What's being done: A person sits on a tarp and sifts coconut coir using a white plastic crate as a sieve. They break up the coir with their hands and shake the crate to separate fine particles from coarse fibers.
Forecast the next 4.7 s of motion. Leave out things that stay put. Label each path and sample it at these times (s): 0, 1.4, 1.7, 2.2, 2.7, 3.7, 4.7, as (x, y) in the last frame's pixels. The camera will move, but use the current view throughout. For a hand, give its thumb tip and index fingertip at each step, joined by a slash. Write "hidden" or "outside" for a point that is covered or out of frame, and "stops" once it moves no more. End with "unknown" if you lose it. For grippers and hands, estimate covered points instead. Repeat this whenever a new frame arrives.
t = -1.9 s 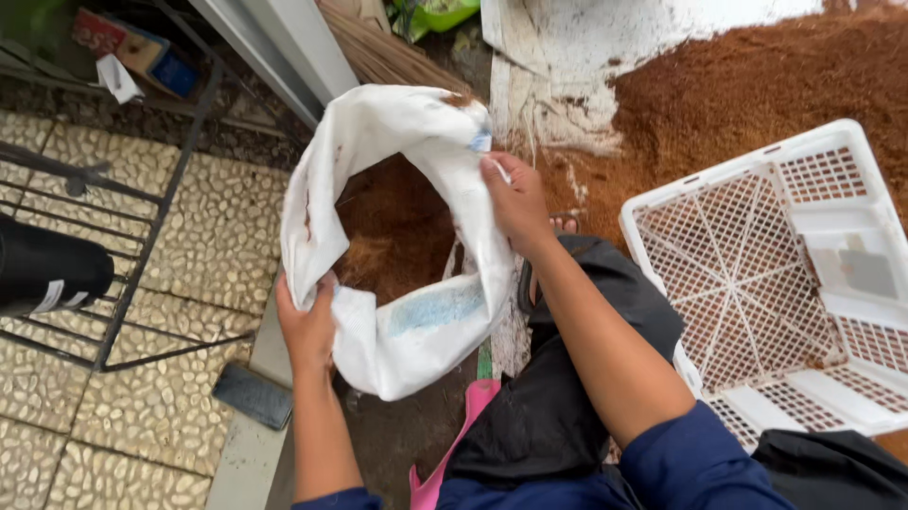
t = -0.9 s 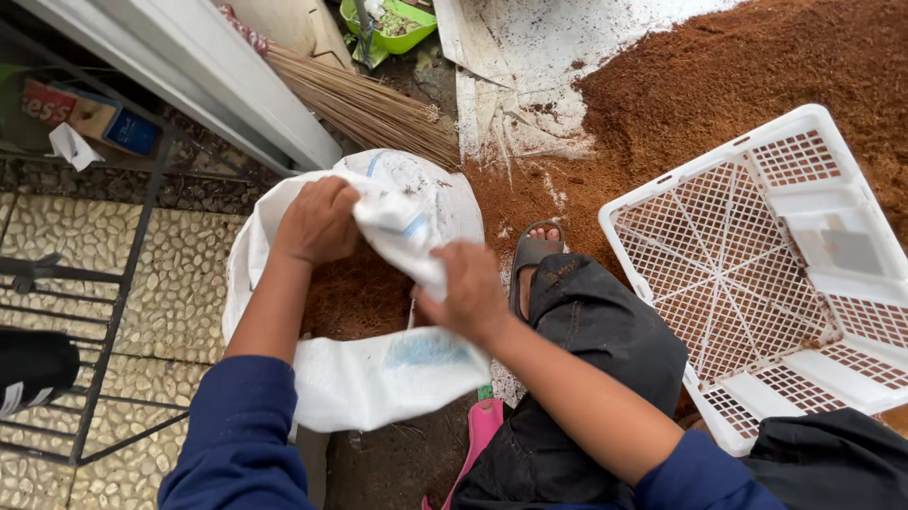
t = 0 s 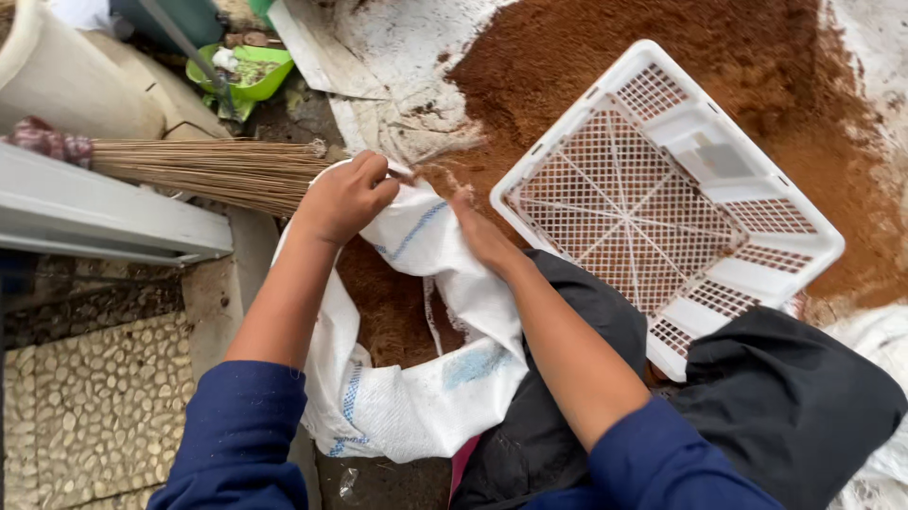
white woven sack with blue stripe: (404, 319) (383, 335) (349, 324) (305, 350) (299, 331) (300, 342) (310, 334)
left hand: (381, 179)/(378, 198) (399, 230)/(399, 226) (331, 184)/(316, 183) (286, 256)/(278, 211) (298, 228)/(303, 222) (366, 420)/(312, 386) (304, 410)/(255, 412)
right hand: (455, 195)/(449, 188) (430, 187)/(449, 164) (407, 300)/(408, 240) (385, 252)/(372, 257) (336, 316)/(350, 266) (372, 292)/(380, 282) (406, 402)/(392, 397)

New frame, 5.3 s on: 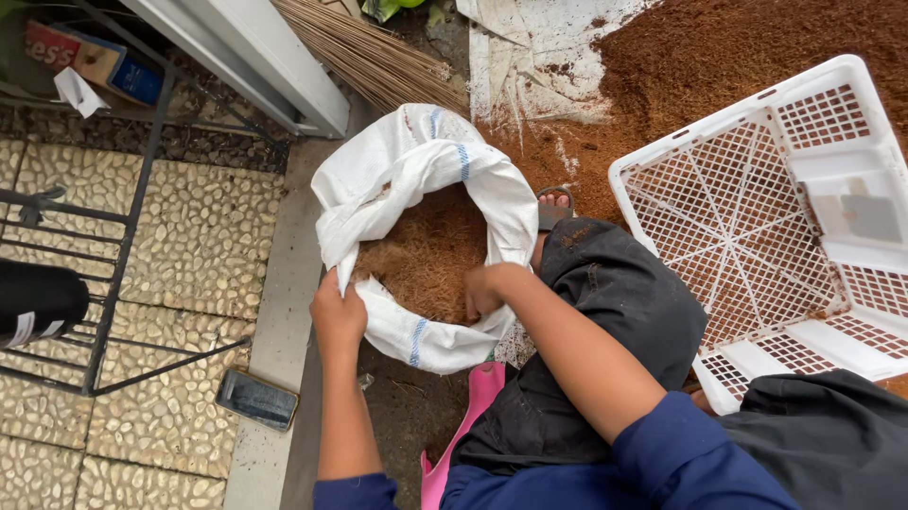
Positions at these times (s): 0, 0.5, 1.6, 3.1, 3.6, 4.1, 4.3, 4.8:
white woven sack with blue stripe: (426, 238) (453, 246) (473, 245) (439, 239) (446, 240) (440, 240) (424, 242) (424, 242)
tuft of coarse golden coir fibers: (397, 265) (397, 265) (397, 265) (397, 265) (407, 284) (425, 244) (446, 218) (443, 193)
left hand: (350, 282)/(340, 268) (432, 300)/(402, 283) (428, 184)/(425, 165) (371, 291)/(345, 242) (386, 309)/(360, 253) (391, 273)/(343, 236) (393, 256)/(325, 226) (414, 245)/(374, 213)
right hand: (482, 305)/(472, 318) (463, 182)/(452, 160) (476, 175)/(486, 133) (422, 314)/(397, 237) (409, 318)/(393, 251) (421, 257)/(429, 217) (440, 236)/(454, 201) (439, 217)/(446, 185)

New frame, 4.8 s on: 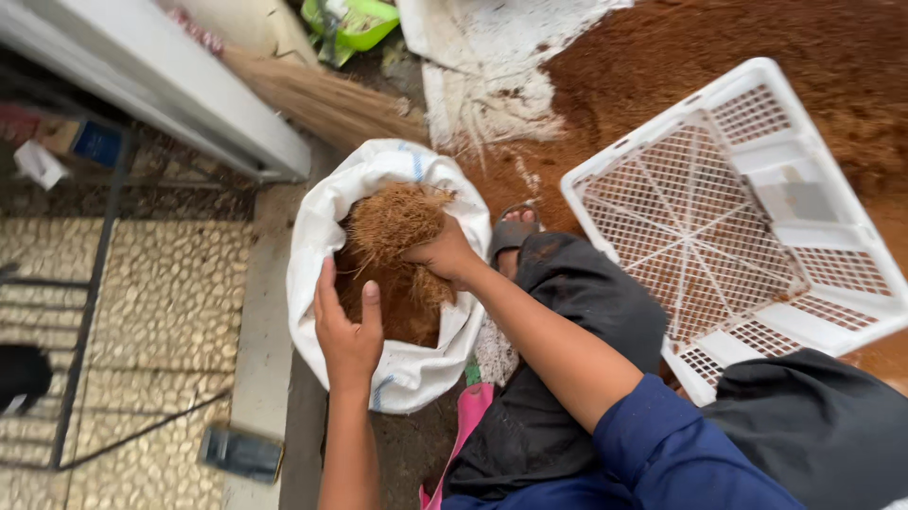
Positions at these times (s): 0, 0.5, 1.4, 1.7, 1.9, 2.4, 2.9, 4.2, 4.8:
tuft of coarse golden coir fibers: (400, 227) (797, 78) (669, 216) stops
dense clump of brown coir: hidden hidden hidden (373, 292) (373, 292) (373, 292) (395, 273) (387, 261) (672, 126)
left hand: (369, 282)/(328, 256) (520, 179)/(507, 144) (392, 244)/(376, 245) (404, 292)/(345, 289) (432, 327)/(355, 296) (443, 322)/(382, 253) (443, 317)/(403, 257) (409, 310)/(380, 245) (552, 202)/(535, 86)
right hand: (396, 251)/(401, 219) (698, 131)/(760, 91) (504, 157)/(500, 175) (396, 262)/(392, 250) (418, 245)/(436, 236) (412, 227)/(445, 223) (419, 221)/(439, 230) (383, 260)/(395, 240) (531, 133)/(541, 94)

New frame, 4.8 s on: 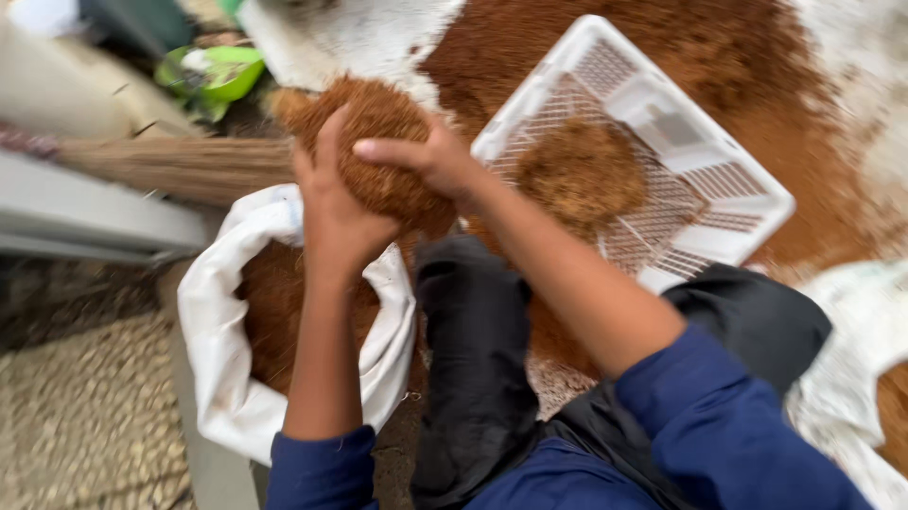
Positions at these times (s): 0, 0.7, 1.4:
dense clump of brown coir: (373, 149) (761, 65) (756, 68)
left hand: (409, 213)/(346, 109) (638, 185)/(668, 95) (670, 124)/(634, 99)
right hand: (362, 155)/(373, 110) (669, 135)/(695, 103) (690, 164)/(692, 133)

